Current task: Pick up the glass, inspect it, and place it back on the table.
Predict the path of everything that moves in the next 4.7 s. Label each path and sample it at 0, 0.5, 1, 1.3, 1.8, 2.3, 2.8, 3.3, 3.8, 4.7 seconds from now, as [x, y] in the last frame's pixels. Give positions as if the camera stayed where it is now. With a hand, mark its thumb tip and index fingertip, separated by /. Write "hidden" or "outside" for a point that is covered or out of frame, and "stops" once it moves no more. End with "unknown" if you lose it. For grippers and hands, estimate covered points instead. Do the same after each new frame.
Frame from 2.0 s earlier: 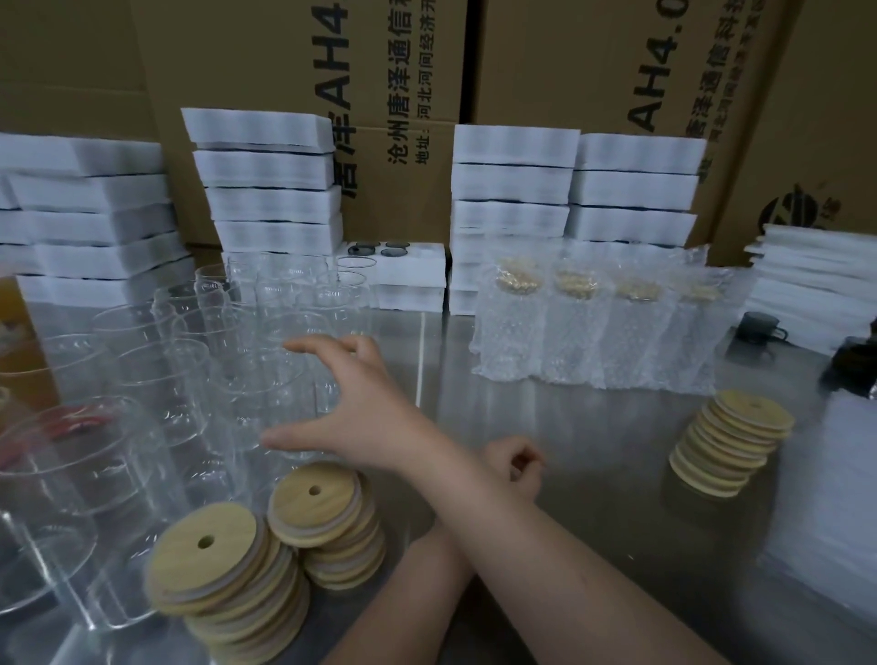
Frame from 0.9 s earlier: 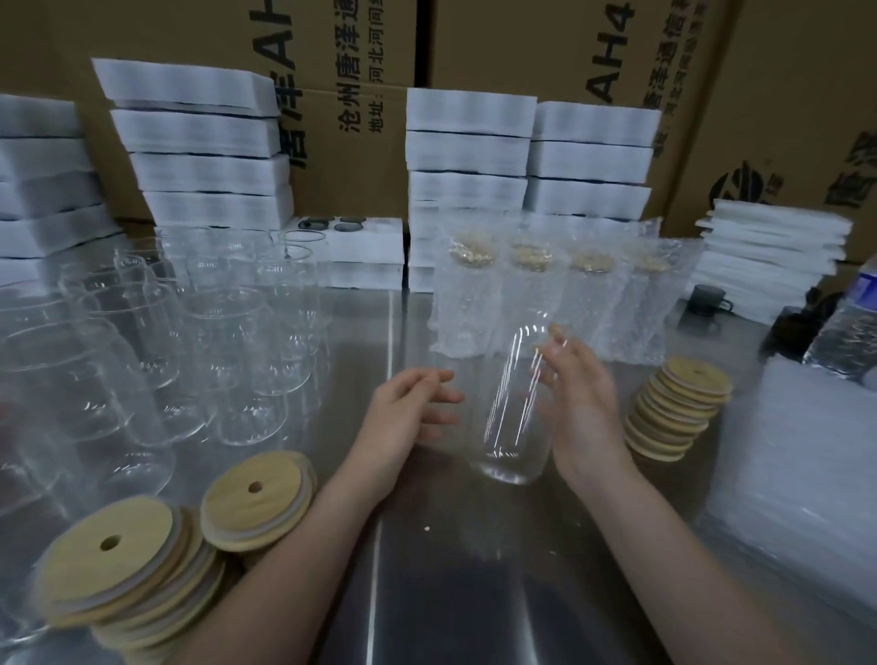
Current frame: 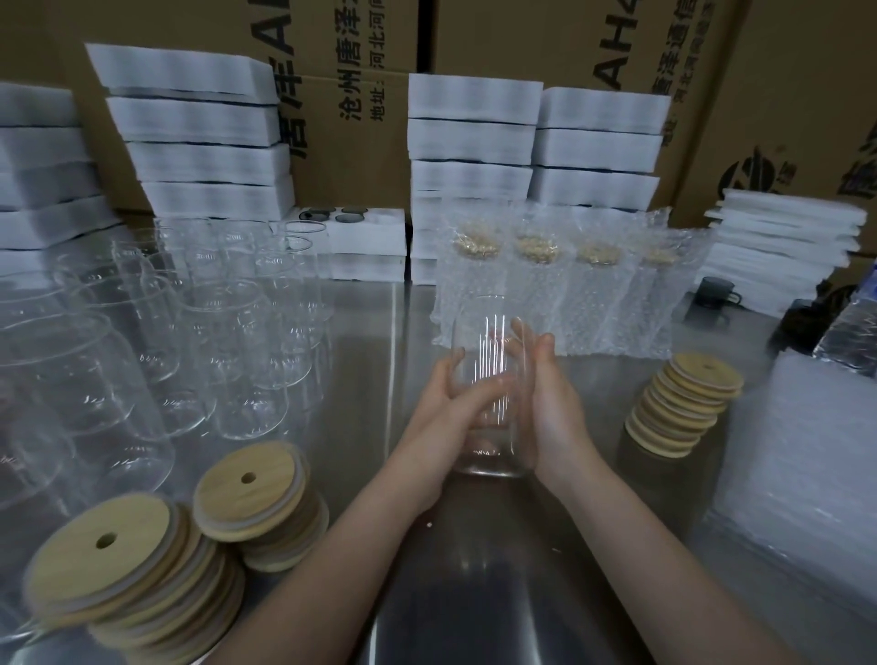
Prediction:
clear can-shaped glass: [491, 384] [487, 392] [488, 395] [491, 398] [490, 392] [479, 386] [484, 398] [479, 400] stops
left hand: [518, 379]/[483, 341] [469, 360]/[453, 322] [502, 363]/[464, 325] [451, 344]/[468, 329] [440, 345]/[455, 323] [522, 372]/[450, 319] [437, 339]/[466, 332] [412, 357]/[428, 331] [505, 373]/[456, 328] [438, 340]/[465, 319]
right hand: [543, 332]/[504, 320] [515, 345]/[513, 319] [533, 337]/[511, 319] [534, 344]/[493, 344] [540, 338]/[478, 333] [523, 342]/[490, 347] [519, 353]/[487, 359] [524, 343]/[476, 339] [526, 338]/[480, 346] [516, 330]/[494, 310]

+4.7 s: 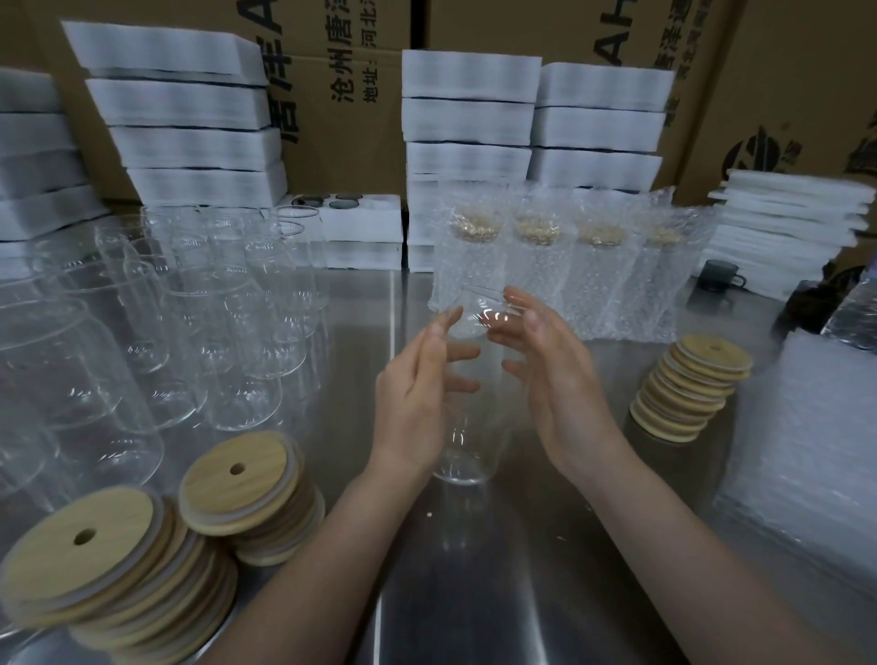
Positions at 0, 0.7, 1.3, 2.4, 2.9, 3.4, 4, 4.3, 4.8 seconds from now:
clear can-shaped glass: [477, 384] [474, 372] [485, 375] [478, 364] [437, 347] [424, 356] [432, 367] stops
left hand: [436, 322]/[464, 300] [529, 414]/[484, 303] [520, 416]/[489, 317] [518, 398]/[464, 304] [470, 339]/[405, 294] [375, 310]/[407, 322] [440, 324]/[456, 343] [430, 317]/[470, 344] [402, 319]/[467, 346]
right hand: [518, 310]/[494, 291] [486, 345]/[509, 314] [540, 316]/[535, 313] [497, 352]/[506, 299] [516, 335]/[510, 321] [428, 429]/[442, 324] [462, 364]/[457, 328] [481, 359]/[453, 324] [431, 422]/[440, 320]

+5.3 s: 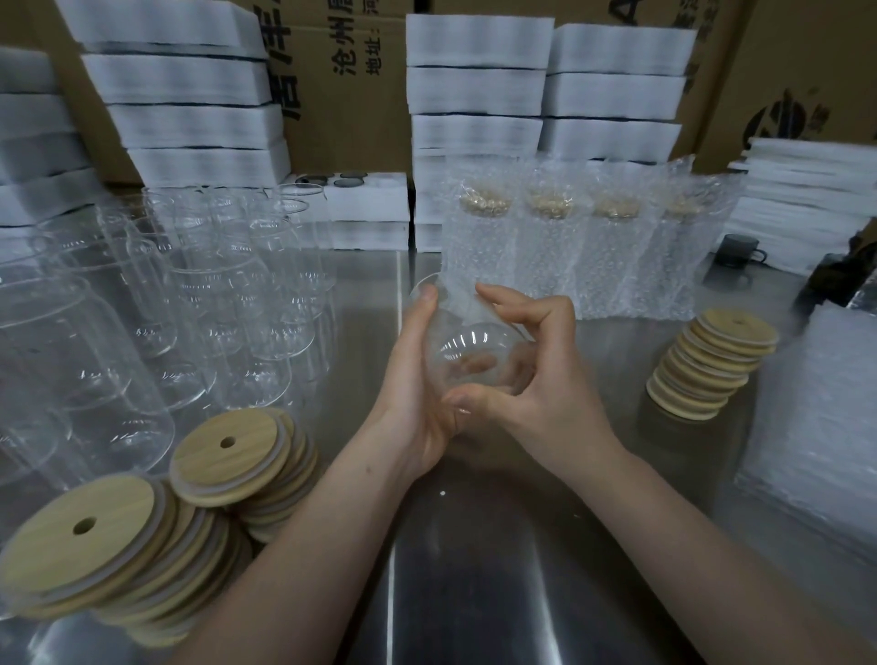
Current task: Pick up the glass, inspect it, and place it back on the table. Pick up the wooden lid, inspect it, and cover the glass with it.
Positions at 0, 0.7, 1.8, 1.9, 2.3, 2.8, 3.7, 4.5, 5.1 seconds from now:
clear can-shaped glass: [463, 346] [474, 337] [443, 330] [441, 332] [454, 333] [432, 328] [398, 331] stops
round wooden lid: [739, 326] [739, 326] [739, 326] [739, 326] [739, 326] [739, 326] [710, 313] [526, 340] [548, 346]
left hand: [433, 287]/[494, 322] [457, 285]/[481, 312] [388, 280]/[424, 280] [378, 287]/[422, 281] [426, 287]/[433, 279] [477, 327]/[402, 271] [447, 320]/[343, 257] [541, 374]/[515, 282] [511, 364]/[539, 321]
right hand: [441, 393]/[500, 310] [547, 307]/[530, 316] [456, 385]/[474, 300] [450, 394]/[475, 299] [454, 387]/[480, 295] [607, 304]/[607, 260] [705, 304]/[716, 288] [540, 315]/[506, 314] [529, 318]/[490, 323]

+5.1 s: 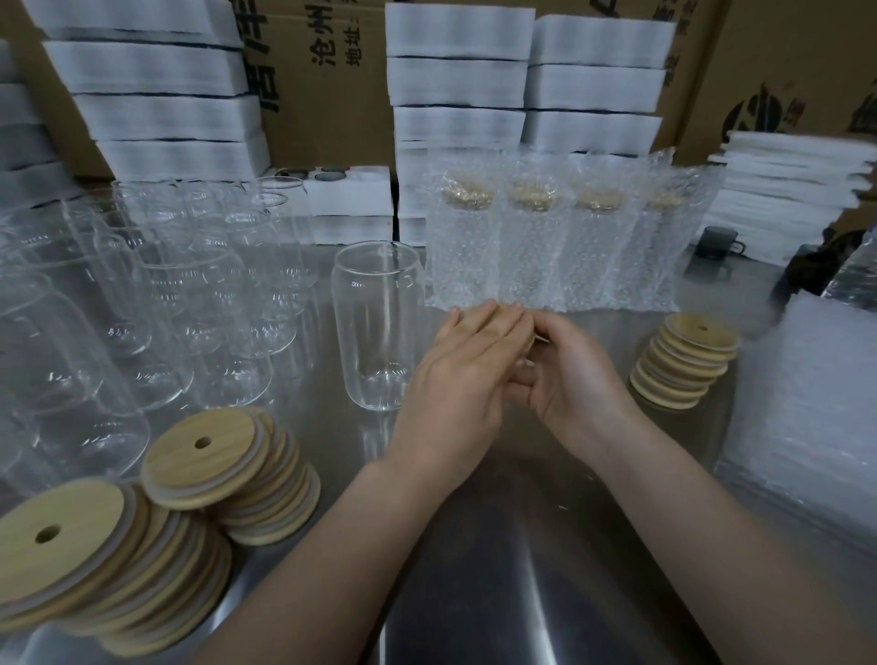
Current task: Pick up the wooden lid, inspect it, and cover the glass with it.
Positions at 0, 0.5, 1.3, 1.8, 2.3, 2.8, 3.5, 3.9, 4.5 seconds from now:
round wooden lid: [529, 337] [509, 323] [519, 332] [480, 308] [504, 327] [498, 334] [481, 330] [494, 332] [514, 333]
left hand: [494, 357]/[522, 314] [525, 351]/[498, 331] [502, 348]/[512, 296] [462, 299]/[458, 311] [457, 313]/[465, 329] [457, 312]/[465, 329] [430, 299]/[460, 291] [444, 305]/[476, 297] [526, 360]/[507, 295]
right hand: [512, 311]/[473, 316] [531, 303]/[490, 312] [526, 307]/[493, 316] [475, 337]/[479, 277] [474, 330]/[517, 304] [508, 298]/[527, 319] [470, 364]/[500, 312] [460, 344]/[500, 331] [544, 283]/[523, 335]

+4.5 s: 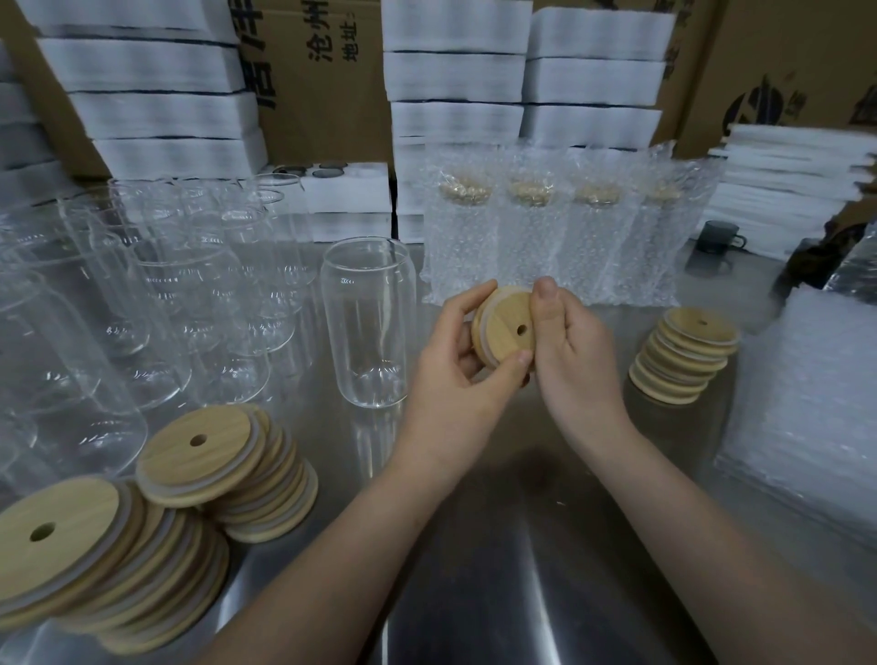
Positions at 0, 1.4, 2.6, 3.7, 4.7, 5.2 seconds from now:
clear can-shaped glass: [370, 322] [370, 322] [458, 328] [455, 333] hidden hidden
round wooden lid: [510, 328] [536, 316] [530, 302] [522, 302] hidden hidden
left hand: [524, 356]/[504, 290] [426, 305]/[317, 244] [480, 366]/[437, 273] [480, 369]/[444, 277] unknown
right hand: [541, 278]/[520, 330] [558, 285]/[511, 290] [502, 308]/[507, 252] [503, 311]/[502, 261] unknown

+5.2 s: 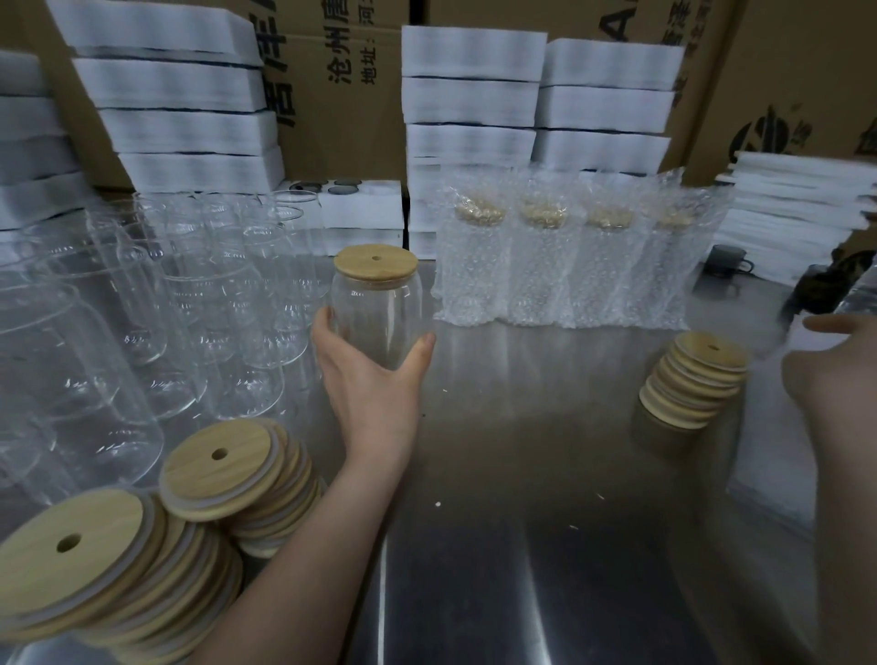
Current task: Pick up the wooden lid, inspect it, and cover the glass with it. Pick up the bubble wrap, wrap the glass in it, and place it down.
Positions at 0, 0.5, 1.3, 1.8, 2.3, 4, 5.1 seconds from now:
clear can-shaped glass: hidden [377, 334] [377, 334] [377, 334] [377, 334] [402, 284] [550, 306]
round wooden lid: hidden [375, 262] [375, 262] [375, 262] [375, 262] [469, 212] [629, 222]
bubble wrap bag: hidden hidden [568, 391] [524, 344] [499, 374] [555, 392] [516, 383]

